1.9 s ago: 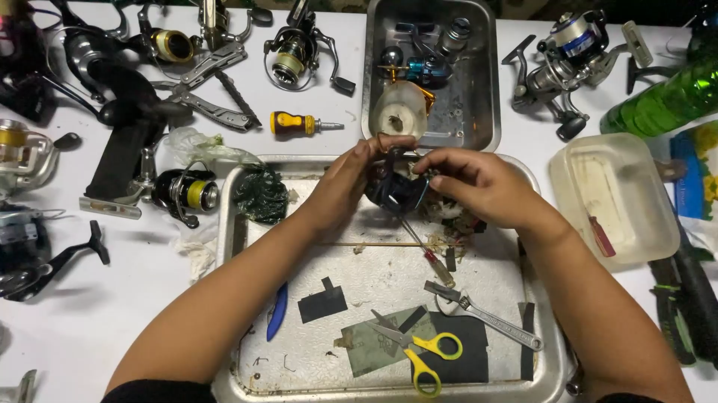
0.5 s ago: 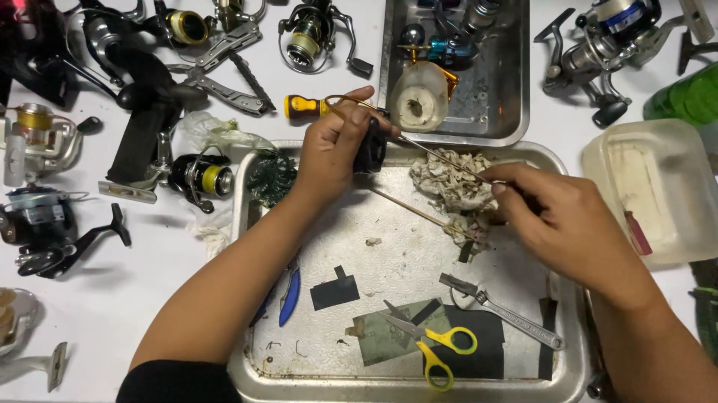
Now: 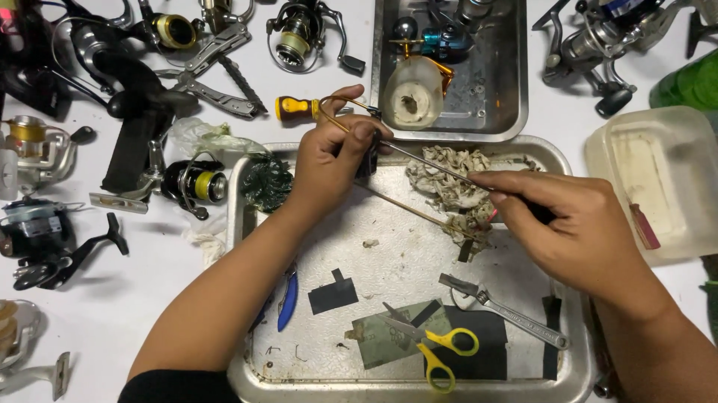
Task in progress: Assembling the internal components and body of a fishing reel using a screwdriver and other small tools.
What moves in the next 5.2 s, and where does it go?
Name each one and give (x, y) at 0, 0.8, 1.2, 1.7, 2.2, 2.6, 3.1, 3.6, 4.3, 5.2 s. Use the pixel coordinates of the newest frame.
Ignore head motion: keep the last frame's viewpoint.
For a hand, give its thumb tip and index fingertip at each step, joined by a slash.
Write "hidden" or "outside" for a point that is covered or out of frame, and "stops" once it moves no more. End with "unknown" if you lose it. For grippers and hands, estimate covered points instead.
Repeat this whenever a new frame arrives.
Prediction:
black reel rotor with gold bail wire: (359, 143) (346, 132) (347, 132) (348, 135) (355, 136) (347, 128) (343, 125) (341, 124) (343, 126) (351, 133)
long screwdriver with red and amber handle: (473, 184) (468, 196) (467, 182) (472, 177) (474, 182) (469, 183) (486, 162) (483, 163) (486, 164) (476, 179)
left hand: (370, 126)/(388, 147) (377, 139)/(387, 161) (377, 135)/(382, 155) (376, 134)/(370, 169) (386, 140)/(392, 155) (374, 132)/(388, 151) (370, 131)/(385, 125) (367, 127)/(383, 129) (368, 125)/(381, 125) (387, 146)/(390, 140)
right hand: (500, 195)/(477, 179) (479, 207)/(461, 187) (484, 191)/(463, 173) (487, 189)/(472, 165) (482, 192)/(472, 177) (496, 208)/(468, 182) (507, 180)/(494, 154) (499, 178)/(498, 168) (519, 172)/(507, 145) (489, 191)/(485, 189)

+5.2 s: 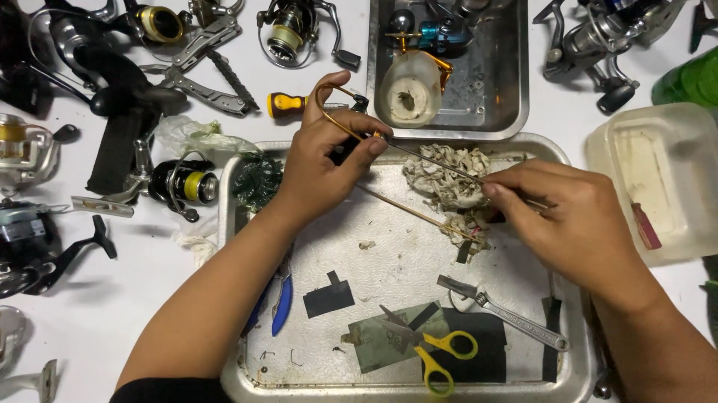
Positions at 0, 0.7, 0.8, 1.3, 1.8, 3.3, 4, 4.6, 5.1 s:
black reel rotor with gold bail wire: (346, 132) (339, 131) (334, 131) (340, 136) (338, 138) (343, 139) (342, 139) (343, 139) (360, 155)
long screwdriver with red and amber handle: (476, 180) (470, 183) (468, 169) (496, 162) (490, 159) (485, 166) (490, 166) (494, 165) (479, 183)
left hand: (383, 146)/(386, 139) (369, 133)/(377, 130) (364, 128)/(373, 128) (367, 129)/(375, 126) (363, 123)/(370, 124) (364, 126)/(372, 129) (365, 124)/(375, 127) (367, 127)/(371, 129) (390, 152)/(400, 155)
right hand: (489, 192)/(484, 189) (502, 201)/(471, 182) (488, 197)/(477, 163) (514, 181)/(529, 141) (531, 157)/(521, 129) (512, 179)/(501, 177) (517, 179)/(506, 146) (507, 179)/(510, 148) (493, 196)/(484, 179)

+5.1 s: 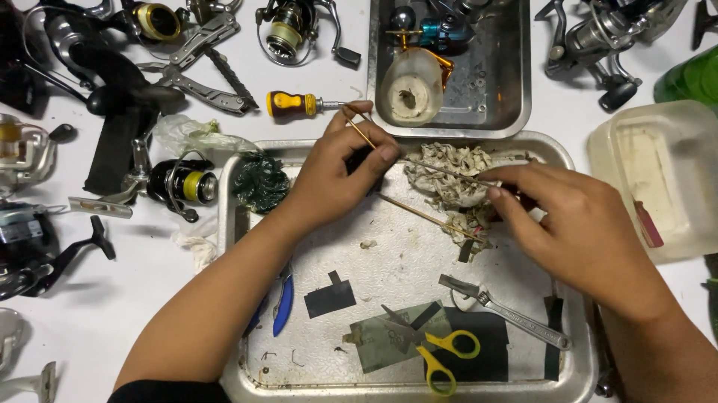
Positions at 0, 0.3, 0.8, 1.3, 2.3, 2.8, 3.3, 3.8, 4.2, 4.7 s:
black reel rotor with gold bail wire: (361, 154) (370, 164) (378, 171) (376, 168) (407, 180) (410, 183) (411, 190) stops
long screwdriver with red and amber handle: (482, 182) (482, 195) (478, 201) (487, 200) (480, 212) (486, 213) (489, 213) (487, 211) (486, 208) (477, 204)
left hand: (392, 152)/(401, 154) (402, 162)/(405, 167) (395, 162)/(405, 164) (404, 171)/(406, 176) (441, 215)/(430, 196) (444, 222)/(429, 204) (448, 228)/(427, 205) (452, 221)/(430, 200) (443, 204)/(437, 190) (436, 186)/(452, 151)
right hand: (496, 196)/(487, 178) (484, 202)/(486, 195) (482, 209)/(468, 194) (491, 202)/(486, 187) (447, 221)/(443, 198) (448, 230)/(445, 209) (454, 231)/(452, 212) (450, 228)/(450, 209) (446, 219)/(448, 204) (438, 221)/(436, 201)

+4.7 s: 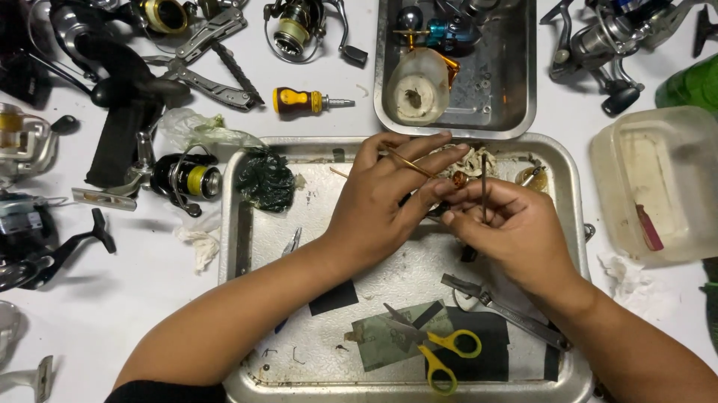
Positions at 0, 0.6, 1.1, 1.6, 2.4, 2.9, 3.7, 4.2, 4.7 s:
black reel rotor with gold bail wire: (417, 193) (424, 194) (419, 193) (411, 189) (395, 175) (391, 170) (399, 178) (412, 199) (412, 203)
long screwdriver with red and amber handle: (485, 204) (497, 204) (505, 200) (497, 189) (470, 250) stops
left hand: (444, 184)/(461, 150) (444, 183)/(435, 114) (454, 201)/(422, 122) (443, 192)/(420, 115) (431, 174)/(393, 88) (423, 169)/(392, 84) (430, 179)/(410, 92) (441, 204)/(441, 115) (434, 207)/(446, 123)
right hand: (445, 221)/(443, 200) (460, 204)/(459, 187) (466, 192)/(470, 161) (470, 189)/(455, 169) (490, 161)/(480, 136) (494, 76)/(502, 60) (495, 161)/(491, 152) (455, 203)/(453, 196) (457, 204)/(450, 197)

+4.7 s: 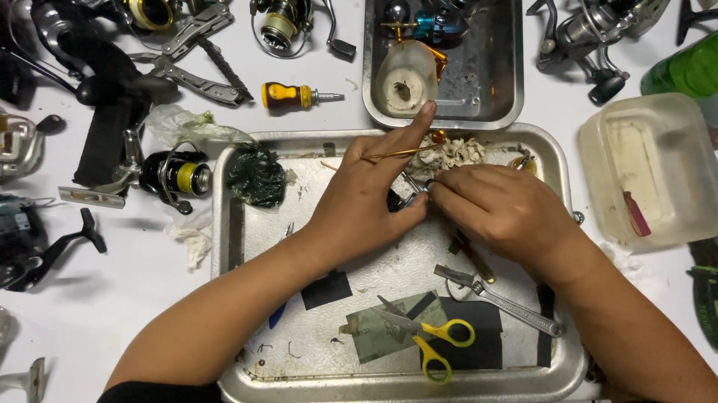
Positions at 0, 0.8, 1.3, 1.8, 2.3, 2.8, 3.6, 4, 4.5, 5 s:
small pink-handled brush: (498, 191) (498, 191) (498, 191) (498, 191) (498, 191) (504, 185) (570, 141) (555, 146) (596, 129) (538, 145)
left hand: (422, 197)/(431, 112) (423, 194)/(430, 110) (427, 197)/(431, 111) (428, 195)/(428, 108) (426, 195)/(425, 105) (423, 191)/(418, 103) (423, 194)/(422, 105) (423, 192)/(422, 103) (426, 192)/(425, 101) (428, 197)/(430, 107)
right hand: (445, 194)/(438, 187) (439, 191)/(430, 172) (437, 189)/(427, 176) (448, 196)/(433, 165) (529, 164)/(530, 151) (523, 198)/(500, 188) (552, 155)/(557, 145) (539, 159)/(540, 152) (571, 145)/(575, 133) (504, 165)/(507, 151)

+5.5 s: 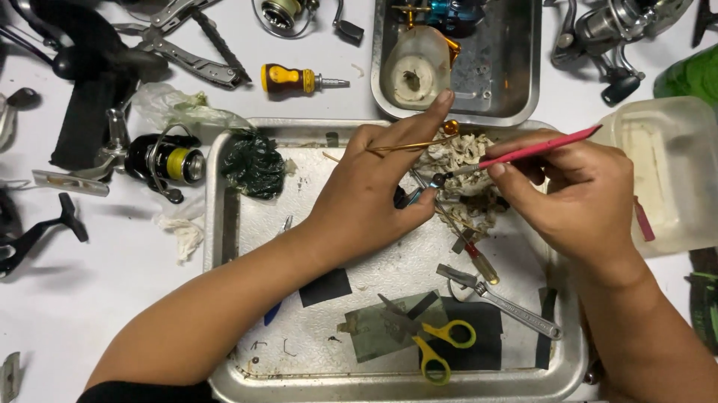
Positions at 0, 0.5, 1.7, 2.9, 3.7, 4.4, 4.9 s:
small pink-handled brush: (522, 152) (514, 173) (500, 154) (507, 154) (490, 148) (552, 144) (624, 128)
left hand: (433, 192)/(446, 102) (430, 190)/(451, 108) (431, 193)/(453, 111) (430, 191)/(452, 114) (429, 193)/(451, 116) (429, 189)/(452, 113) (433, 191)/(451, 107)
right hand: (490, 164)/(495, 153) (481, 176)/(484, 174) (472, 154)/(484, 159) (475, 151)/(495, 162) (465, 146)/(481, 161) (507, 142)/(523, 142) (585, 130)/(601, 104)

